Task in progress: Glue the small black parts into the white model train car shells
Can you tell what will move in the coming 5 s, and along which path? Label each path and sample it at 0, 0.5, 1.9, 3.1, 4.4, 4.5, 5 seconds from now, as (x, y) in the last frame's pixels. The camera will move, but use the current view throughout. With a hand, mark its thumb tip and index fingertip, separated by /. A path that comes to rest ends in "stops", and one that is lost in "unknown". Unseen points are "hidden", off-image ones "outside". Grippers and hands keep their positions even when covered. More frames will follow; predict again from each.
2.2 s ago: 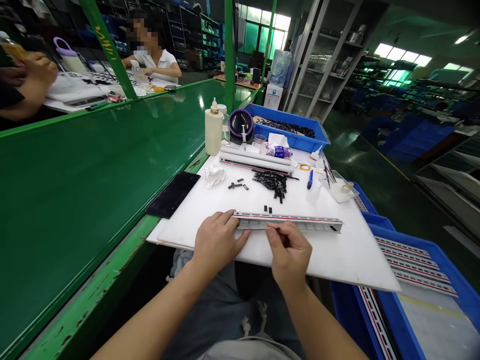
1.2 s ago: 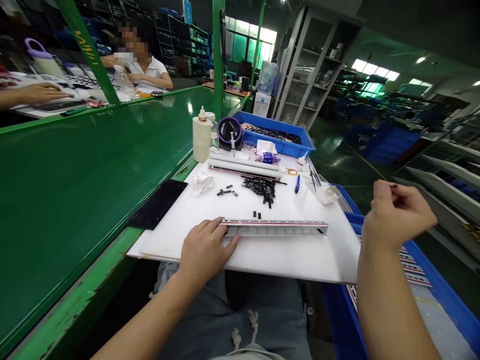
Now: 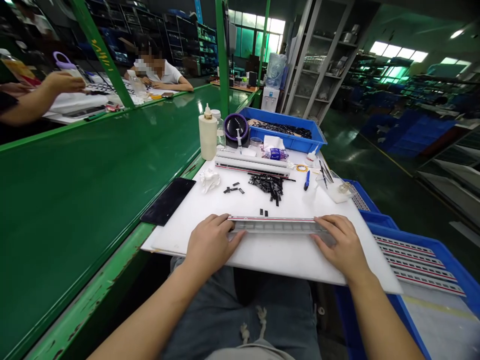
white train car shell with red stripe: (279, 225) (279, 225) (278, 224) (209, 234) (191, 235) stops
left hand: (242, 230)/(233, 231) (237, 233)/(232, 231) (225, 224)/(228, 226) (211, 234)/(233, 221) (234, 232)/(245, 227) (236, 232)/(249, 226) (245, 225)/(256, 220)
right hand: (314, 234)/(313, 219) (317, 232)/(319, 218) (313, 234)/(314, 217) (273, 202)/(274, 204) (277, 215)/(271, 217) (303, 197)/(297, 200) (307, 193)/(319, 180)

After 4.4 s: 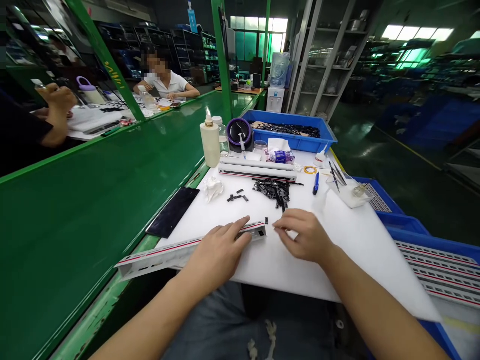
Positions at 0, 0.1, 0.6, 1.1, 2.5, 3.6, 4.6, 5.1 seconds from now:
small translucent glue bottle: (321, 197) (321, 197) (321, 197) (315, 192) (287, 216) (287, 215) (318, 196) (307, 191)
left hand: (237, 246)/(249, 239) (239, 246)/(253, 238) (250, 237)/(261, 230) (243, 238)/(257, 235) stops
right hand: (282, 228)/(276, 230) (311, 208)/(304, 211) (317, 200)/(330, 184) (317, 192)/(315, 174) (276, 207)/(275, 222) (276, 207)/(275, 221) (320, 188)/(308, 194) (302, 192)/(307, 185)

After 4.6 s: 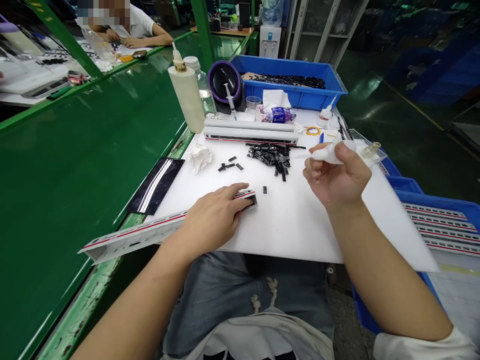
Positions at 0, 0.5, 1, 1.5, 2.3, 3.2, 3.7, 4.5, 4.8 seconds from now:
white train car shell with red stripe: (171, 226) (169, 228) (163, 231) (159, 233) (161, 232) (164, 231) (158, 233) stops
small translucent glue bottle: (332, 153) (310, 153) (304, 160) stops
thin metal applicator rod: hidden hidden hidden (373, 147) (423, 134) (264, 205) (362, 156) (385, 136) (382, 141)
right hand: (335, 142)/(315, 153) (304, 154)/(310, 147) (298, 164)/(307, 150) (386, 138)/(390, 140) (460, 118)/(455, 135) (279, 197)/(278, 199) (408, 145)/(396, 150) (408, 121)/(403, 125) (398, 129)/(403, 119)

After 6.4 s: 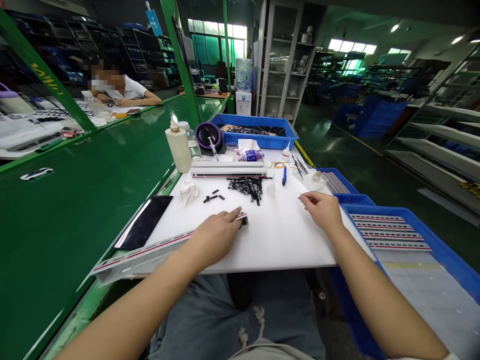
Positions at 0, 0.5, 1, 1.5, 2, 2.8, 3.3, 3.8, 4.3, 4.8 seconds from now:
white train car shell with red stripe: (173, 248) (250, 228) (250, 224) (246, 228) (249, 227) (250, 224) (252, 222) stops
small translucent glue bottle: (271, 188) (271, 188) (271, 188) (271, 188) (271, 188) (272, 180) (240, 183) (230, 200) (217, 215) (215, 215)
small black rectangular part: (299, 198) (308, 196) (281, 203) (201, 233) hidden hidden hidden hidden hidden hidden
left hand: (234, 231)/(242, 227) (292, 251)/(294, 238) (203, 247)/(204, 218) (197, 246)/(193, 221) (192, 244)/(202, 237) (209, 235)/(201, 238) (212, 233)/(205, 232) stops
right hand: (301, 198)/(300, 199) (312, 197)/(310, 197) (286, 202)/(283, 203) (202, 240)/(198, 244) (254, 233)/(246, 223) (265, 187)/(269, 181) (239, 179)/(229, 177) (221, 193)/(219, 206) (203, 214)/(206, 223) (202, 212)/(206, 223)

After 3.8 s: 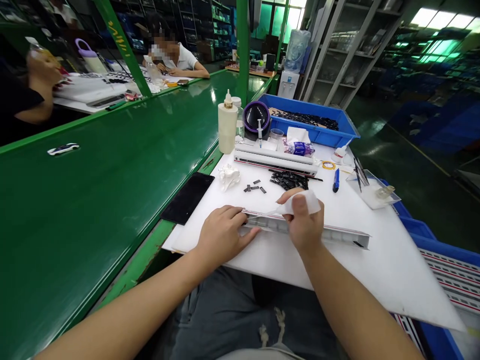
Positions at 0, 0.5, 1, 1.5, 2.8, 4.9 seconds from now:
small translucent glue bottle: (301, 204) (275, 215) (275, 215) (275, 214) (290, 213) (337, 197)
right hand: (295, 193)/(281, 205) (260, 210)/(259, 220) (260, 208)/(259, 220) (260, 208)/(261, 221) (277, 201)/(272, 214) unknown

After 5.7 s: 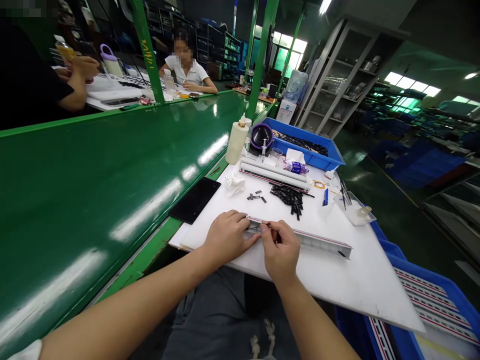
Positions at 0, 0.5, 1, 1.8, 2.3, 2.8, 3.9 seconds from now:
thin metal applicator rod: (257, 228) (319, 230) (394, 205) (373, 213) hidden hidden hidden
right hand: (264, 227)/(262, 230) (325, 238)/(327, 237) (418, 200)/(414, 204) (383, 210)/(383, 207) (330, 252)/(331, 234) (328, 251)/(330, 237) (333, 247)/(334, 234)

